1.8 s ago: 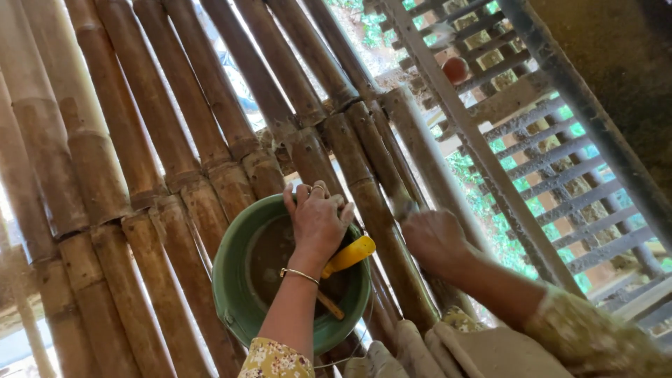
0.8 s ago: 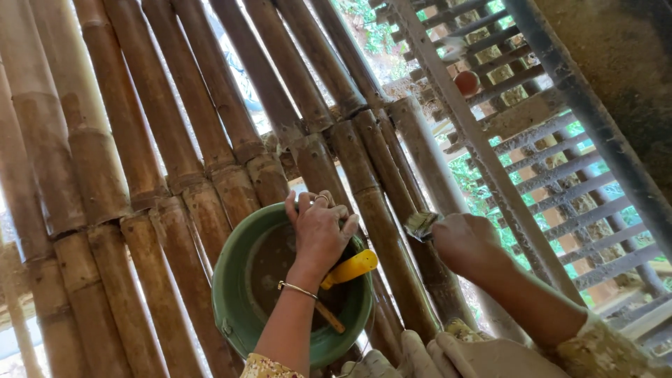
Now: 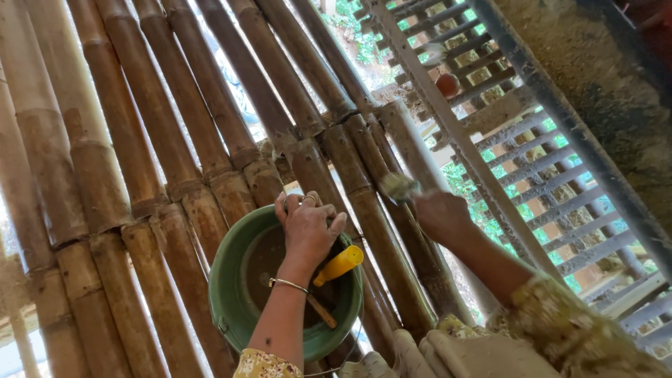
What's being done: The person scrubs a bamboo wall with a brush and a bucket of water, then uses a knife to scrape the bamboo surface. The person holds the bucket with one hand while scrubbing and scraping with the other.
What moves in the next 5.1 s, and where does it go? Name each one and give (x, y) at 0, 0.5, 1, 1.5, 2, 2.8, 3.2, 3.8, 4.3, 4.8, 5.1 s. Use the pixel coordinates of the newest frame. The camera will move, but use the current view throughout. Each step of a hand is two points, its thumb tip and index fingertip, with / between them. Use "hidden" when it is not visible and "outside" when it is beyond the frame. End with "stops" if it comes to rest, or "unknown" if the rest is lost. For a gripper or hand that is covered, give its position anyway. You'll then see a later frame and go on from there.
paintbrush with red-tipped handle: (403, 189) (423, 225) (424, 211) (449, 281) (448, 287) (391, 165) (371, 140) (416, 228) (420, 210) (436, 231) (424, 209)
right hand: (422, 209)/(422, 219) (447, 249)/(451, 258) (441, 240)/(437, 233) (462, 307)/(475, 307) (467, 308)/(474, 315) (401, 177)/(403, 185) (384, 152)/(383, 162) (441, 237)/(442, 240) (434, 228)/(438, 236) (457, 253)/(457, 254) (442, 234)/(442, 234)

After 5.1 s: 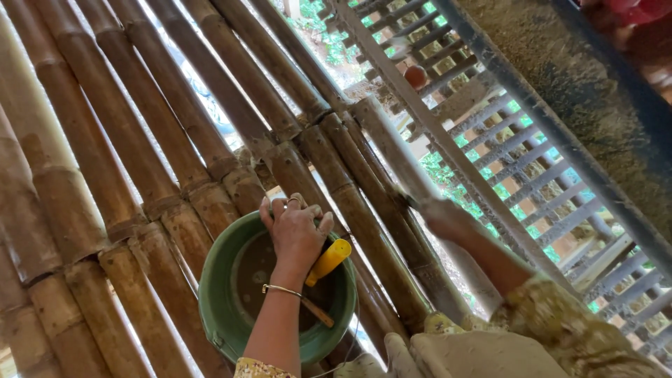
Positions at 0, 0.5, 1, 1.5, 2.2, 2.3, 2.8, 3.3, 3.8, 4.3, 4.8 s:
paintbrush with red-tipped handle: (407, 200) (417, 219) (369, 164) (383, 195) (402, 238) (376, 245) (376, 240) (313, 258) (325, 269) (390, 192) (382, 184)
yellow-handled metal scraper: (329, 261) (329, 261) (329, 261) (329, 261) (329, 261) (329, 261) (302, 226) (310, 350) (282, 371) hidden hidden
left hand: (332, 216)/(318, 222) (331, 216)/(317, 221) (330, 217)/(317, 221) (331, 215)/(318, 220) (321, 202)/(314, 215) (305, 194)/(317, 216) (318, 238)/(306, 219) (296, 320)/(313, 330) (298, 318)/(268, 293) (339, 209)/(334, 205) (362, 244)/(347, 241)
right hand: (427, 221)/(427, 222) (437, 235)/(441, 241) (383, 174)/(388, 178) (404, 207)/(403, 217) (435, 255)/(431, 259) (415, 257)/(394, 246) (423, 257)/(393, 234) (341, 288)/(358, 312) (347, 285)/(356, 291) (423, 198)/(418, 195) (407, 202)/(408, 201)

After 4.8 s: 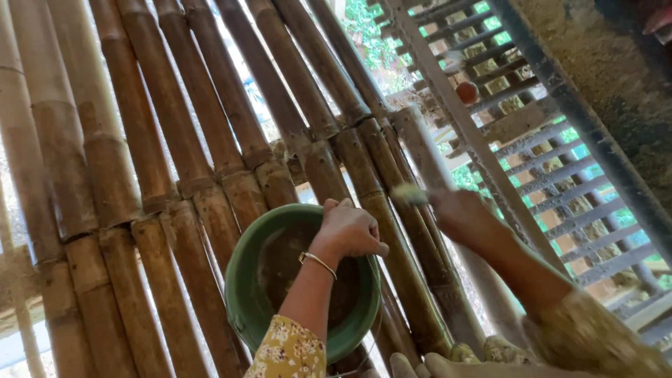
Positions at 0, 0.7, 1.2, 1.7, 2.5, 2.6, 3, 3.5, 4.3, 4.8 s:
green plastic bucket: (302, 283) (302, 286) (302, 290) (300, 291) (299, 294) (298, 295) (299, 297) (310, 300) (321, 300) (348, 270)
paintbrush with red-tipped handle: (415, 196) (449, 249) (478, 315) (431, 273) (446, 295) (472, 314) (466, 308) (480, 343) (365, 283) (402, 283)
left hand: (388, 254)/(373, 249) (372, 267)/(368, 253) (370, 271)/(370, 256) (374, 276)/(372, 260) (374, 276)/(372, 262) (375, 277)/(371, 261) (378, 279)/(367, 255) (330, 246)/(324, 219) (347, 241)/(328, 220) (348, 205)/(312, 200)
right hand: (439, 219)/(439, 217) (469, 271)/(459, 264) (501, 336)/(503, 333) (442, 298)/(450, 303) (469, 312)/(477, 321) (493, 328)/(505, 338) (500, 338)/(481, 322) (507, 357)/(503, 360) (379, 306)/(383, 306) (439, 315)/(416, 284)

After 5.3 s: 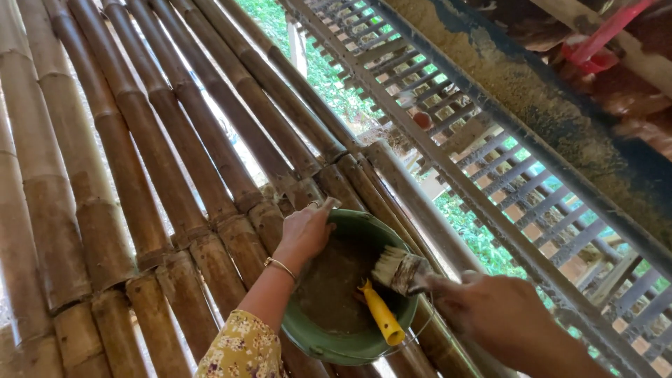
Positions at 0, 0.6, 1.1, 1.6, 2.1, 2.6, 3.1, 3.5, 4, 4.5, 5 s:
green plastic bucket: (348, 287) (357, 278) (368, 275) (365, 275) (373, 288) (332, 306) (329, 310) stops
paintbrush with red-tipped handle: (408, 274) (398, 175) (406, 190) (436, 218) (463, 263) (435, 240) (429, 241) (482, 345) (469, 284) (333, 264) (312, 249)
yellow-handled metal scraper: (381, 313) (381, 313) (381, 313) (381, 313) (381, 313) (381, 313) (381, 313) (381, 313) (381, 313) (381, 313) (385, 296)
wooden-handled brush: (344, 371) (344, 371) (344, 371) (344, 371) (344, 371) (344, 371) (344, 371) hidden hidden hidden (373, 372)
left hand: (332, 225)/(334, 202) (367, 216)/(354, 205) (375, 215)/(367, 200) (373, 217)/(362, 202) (354, 237)/(353, 225) (319, 254)/(319, 247) (357, 268)/(341, 232) (384, 267)/(365, 256) (377, 269)/(381, 236) (341, 285)/(335, 269) (321, 245)/(312, 235)
right hand: (433, 303)/(421, 279) (409, 195)/(411, 203) (424, 213)/(423, 221) (457, 251)/(457, 255) (478, 288)/(474, 279) (448, 255)/(442, 250) (459, 252)/(453, 256) (496, 347)/(498, 365) (503, 310)/(495, 294) (351, 279)/(349, 250) (421, 320)/(414, 306)

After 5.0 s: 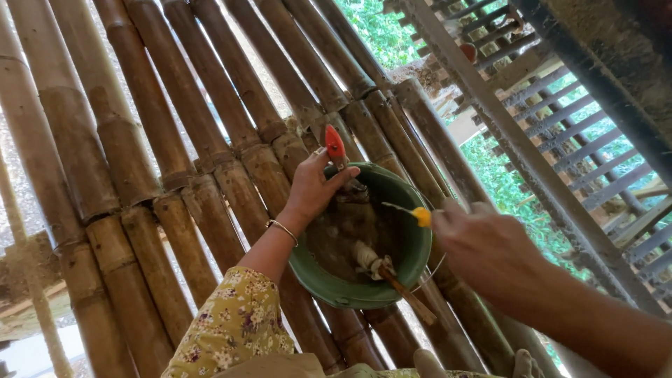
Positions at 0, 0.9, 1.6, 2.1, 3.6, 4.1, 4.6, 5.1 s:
green plastic bucket: (357, 235) (355, 238) (348, 226) (349, 227) (331, 161) (326, 153) (324, 150) (326, 155)
paintbrush with red-tipped handle: (345, 173) (339, 171) (322, 172) (314, 181) (300, 105) (300, 93) stops
yellow-handled metal scraper: (423, 216) (519, 220) (448, 103) (425, 89) (423, 85) (389, 15) (403, 38) (419, 65)
wooden-handled brush: (399, 288) (362, 150) stops
left hand: (356, 169)/(345, 161) (356, 167)/(340, 169) (348, 164)/(331, 166) (342, 166)/(328, 170) (310, 106)/(302, 107) (308, 101)/(299, 101) (307, 97)/(296, 100) (310, 102)/(298, 99)
right hand: (452, 243)/(446, 231) (536, 233)/(512, 207) (441, 115)/(448, 91) (416, 99)/(427, 84) (421, 95)/(426, 93) (388, 27)/(396, 13) (397, 54)/(409, 42) (412, 79)/(421, 65)

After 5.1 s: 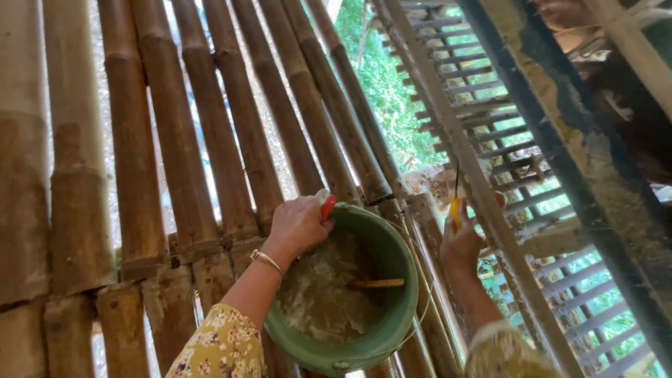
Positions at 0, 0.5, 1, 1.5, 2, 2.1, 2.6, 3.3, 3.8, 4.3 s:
paintbrush with red-tipped handle: (324, 211) (324, 211) (325, 212) (323, 213) (322, 221) (327, 221) (393, 230) (354, 253) stops
yellow-handled metal scraper: (456, 212) (468, 246) (469, 238) (490, 307) (499, 327) (492, 312) (504, 325) (490, 296) (501, 310) (497, 288)
left hand: (335, 225)/(319, 213) (333, 223)/(319, 211) (333, 223)/(320, 210) (328, 221)/(323, 209) (329, 222)/(324, 209) (337, 223)/(326, 210) (392, 234)/(390, 223) (428, 250)/(393, 254) (425, 251)/(395, 259) (424, 254)/(403, 255)
right hand: (442, 219)/(452, 204) (460, 253)/(468, 234) (458, 245)/(470, 225) (485, 315)/(499, 291) (493, 334)/(508, 308) (486, 321)/(501, 296) (499, 332)/(514, 308) (485, 302)/(496, 280) (496, 317)/(510, 293) (486, 275)/(499, 256)

